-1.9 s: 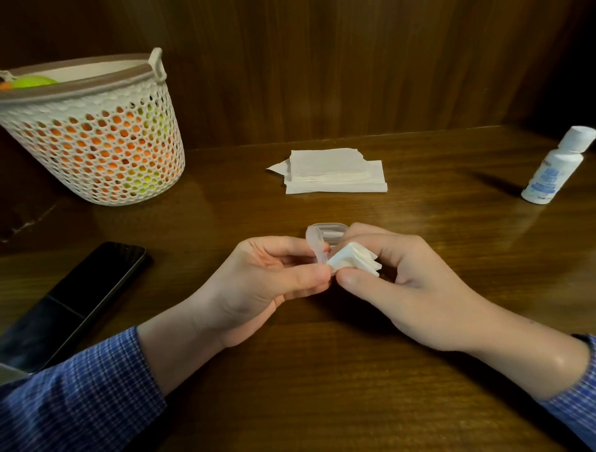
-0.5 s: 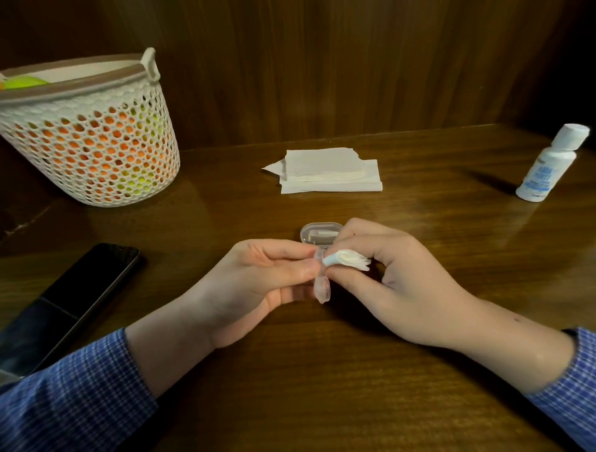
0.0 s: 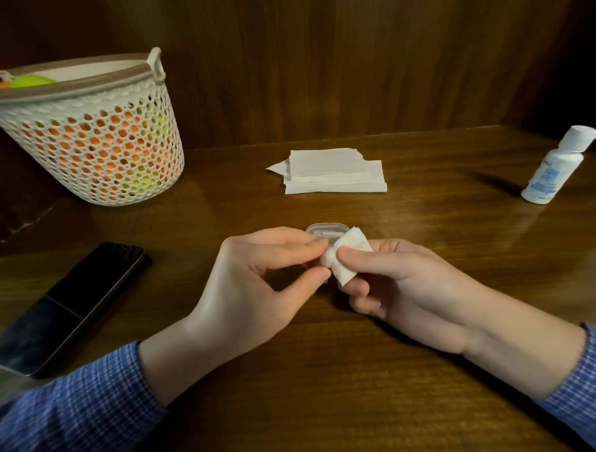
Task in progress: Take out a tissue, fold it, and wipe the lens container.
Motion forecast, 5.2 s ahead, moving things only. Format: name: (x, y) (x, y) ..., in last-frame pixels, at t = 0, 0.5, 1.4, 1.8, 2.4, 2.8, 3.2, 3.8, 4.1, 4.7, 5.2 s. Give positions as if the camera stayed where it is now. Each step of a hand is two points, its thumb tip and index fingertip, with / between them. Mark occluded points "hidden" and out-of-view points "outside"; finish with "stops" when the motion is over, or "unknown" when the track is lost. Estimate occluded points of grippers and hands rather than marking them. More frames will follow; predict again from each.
small folded white tissue: (348, 254) (347, 258) (368, 223) (344, 262) (340, 279) (344, 281) (348, 261) (350, 275) (352, 271) (366, 239) (354, 259)
clear two-well contact lens case: (327, 258) (323, 262) (313, 254) (315, 267) (313, 278) (314, 283) (319, 256) (311, 260) (312, 263) (314, 254) (316, 257)
left hand: (323, 268)/(327, 238) (316, 263)/(327, 242) (315, 239)/(332, 242) (322, 247)/(349, 251) (320, 261)/(342, 269) (320, 267)/(343, 281) (325, 288)/(335, 256) (321, 274)/(330, 268) (324, 276)/(335, 265) (321, 267)/(334, 272) (322, 266)/(333, 276)
right hand: (334, 256)/(316, 269) (339, 254)/(304, 248) (351, 232)/(343, 230) (339, 259)/(327, 242) (333, 279)/(319, 270) (337, 280)/(328, 284) (334, 268)/(326, 270) (334, 278)/(315, 278) (329, 283)/(314, 278) (349, 253)/(340, 247) (343, 264)/(327, 253)

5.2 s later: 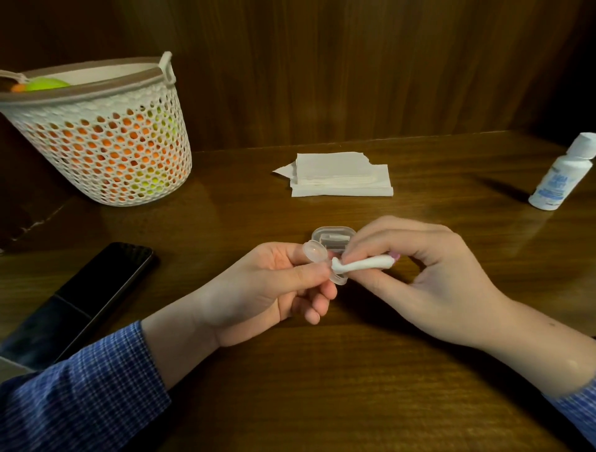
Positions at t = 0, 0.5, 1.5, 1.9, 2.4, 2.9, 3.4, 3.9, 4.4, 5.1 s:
small folded white tissue: (362, 264) (360, 288) (410, 194) (420, 202) (423, 201) (409, 214) (392, 242) (406, 231) (401, 239) (408, 238)
clear two-well contact lens case: (325, 261) (328, 276) (321, 278) (315, 279) (322, 278) (329, 276) (338, 274) (338, 274) hidden hidden
pink lens case cap: hidden hidden (389, 253) (389, 253) (389, 253) (369, 246) (360, 263) (372, 246) (365, 253) (370, 251)
left hand: (331, 270)/(341, 280) (334, 287)/(350, 292) (325, 287)/(334, 269) (323, 282)/(326, 260) (407, 250)/(411, 210) (377, 254)/(375, 200) (370, 278)/(361, 213) (388, 267)/(376, 223) (370, 264)/(378, 255) (378, 250)/(389, 238)
right hand: (351, 268)/(336, 257) (343, 300)/(331, 301) (398, 202)/(390, 202) (406, 202)/(403, 201) (408, 202)/(406, 202) (390, 224)/(390, 224) (370, 251)/(374, 250) (374, 241)/(385, 239) (372, 245)/(382, 232) (388, 241)/(389, 231)

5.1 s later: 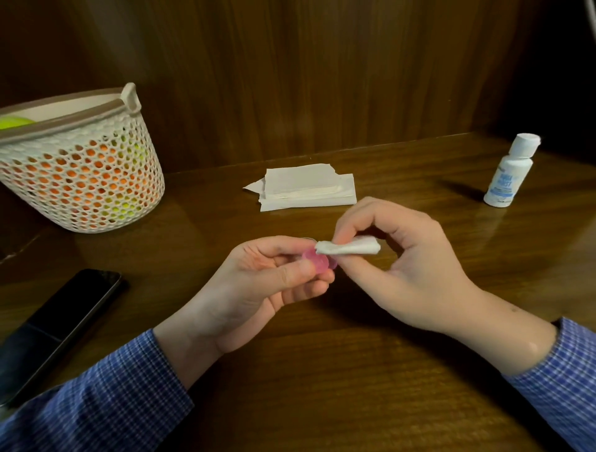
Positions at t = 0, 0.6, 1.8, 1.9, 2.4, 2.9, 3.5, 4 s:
small folded white tissue: (348, 246) (347, 272) (347, 269) (347, 266) (349, 264) (351, 262) (349, 257) (329, 276)
pink lens case cap: (316, 261) (312, 262) (316, 252) (316, 251) (318, 250) (316, 252) (315, 260) (312, 274)
left hand: (318, 260)/(332, 247) (315, 278)/(320, 251) (309, 264)/(321, 245) (314, 247)/(328, 242) (312, 252)/(336, 252) (311, 261)/(327, 242) (317, 259)/(337, 259) (314, 257)/(330, 274)
right hand: (331, 250)/(331, 241) (320, 280)/(310, 269) (319, 273)/(314, 266) (319, 269)/(316, 264) (321, 269)/(320, 267) (320, 269)/(317, 266) (328, 260)/(317, 259) (335, 259)/(315, 257)

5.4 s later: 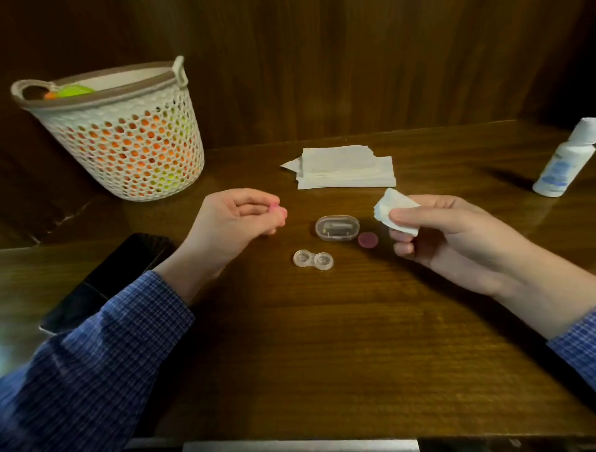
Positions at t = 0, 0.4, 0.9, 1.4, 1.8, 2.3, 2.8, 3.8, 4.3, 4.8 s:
small folded white tissue: (395, 210) (393, 212) (407, 194) (409, 197) (389, 225) (393, 225) (391, 240) (411, 221) (406, 230) (404, 231)
pink lens case cap: (277, 211) (273, 226) stops
pink lens case cap: (368, 240) (368, 240) (368, 240) (370, 238) (355, 227) (370, 214) stops
left hand: (282, 216)/(281, 200) (281, 229)/(281, 209) (369, 241)/(374, 202) (380, 239)/(383, 190) (363, 237)/(353, 186) (360, 223)/(374, 204) (367, 222)/(387, 215) (371, 209)/(388, 216) (370, 219)/(387, 212) (371, 217)/(388, 220)
right hand: (389, 220)/(375, 217) (389, 222)/(372, 216) (398, 200)/(384, 198) (395, 200)/(390, 198) (375, 227)/(360, 223) (380, 225)/(365, 210) (383, 229)/(372, 219) (378, 226)/(371, 225) stops

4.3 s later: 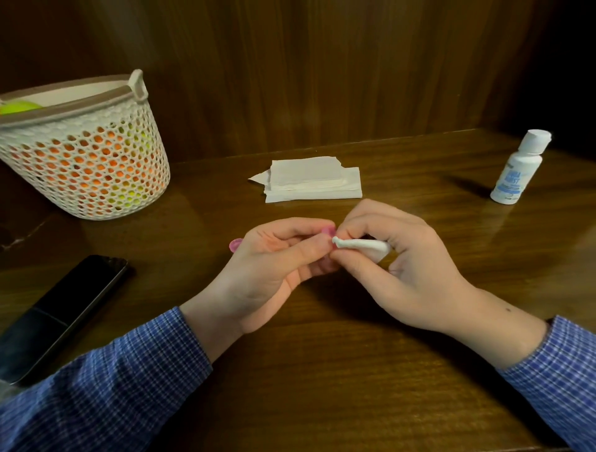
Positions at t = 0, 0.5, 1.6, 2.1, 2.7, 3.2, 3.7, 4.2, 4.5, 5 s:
small folded white tissue: (361, 247) (359, 247) (361, 253) (357, 234) (360, 241) (388, 196) (388, 195) (379, 201) (310, 241) (283, 259)
pink lens case cap: (329, 232) (329, 233) (328, 238) (325, 230) (334, 239) (362, 247) (347, 252) (351, 258) hidden hidden
left hand: (324, 237)/(343, 228) (325, 235)/(346, 236) (321, 246)/(342, 234) (319, 240)/(335, 223) (336, 251)/(347, 230) (370, 251)/(373, 236) (352, 248)/(355, 245) (332, 240)/(335, 214) (269, 289)/(277, 235) (278, 282)/(273, 235)
right hand: (332, 249)/(326, 247) (334, 247)/(326, 243) (332, 255)/(325, 249) (336, 238)/(323, 243) (347, 255)/(329, 254) (380, 200)/(376, 196) (380, 197)/(376, 193) (370, 203)/(362, 201) (301, 243)/(302, 236) (280, 265)/(268, 257)

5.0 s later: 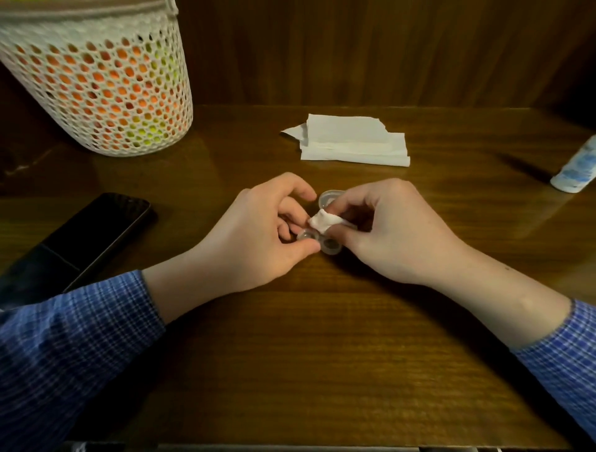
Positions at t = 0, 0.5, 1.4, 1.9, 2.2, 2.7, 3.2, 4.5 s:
small folded white tissue: (328, 221) (347, 221) (349, 240) (365, 228) (361, 236) (352, 242) (353, 245) (396, 241)
clear two-well contact lens case: (319, 241) (326, 248) (361, 276) (360, 275) (360, 271) (349, 266) (348, 264) (366, 262)
left hand: (321, 245)/(319, 193) (345, 249)/(329, 197) (350, 285)/(341, 240) (363, 291)/(356, 226) (364, 276)/(357, 223) (373, 270)/(362, 225) (361, 273)/(358, 226) (364, 270)/(366, 216)
right hand: (324, 227)/(312, 217) (342, 231)/(340, 222) (338, 249)/(342, 240) (359, 237)/(358, 214) (353, 244)/(366, 219) (348, 246)/(351, 234) (353, 253)/(348, 239) (392, 253)/(395, 230)

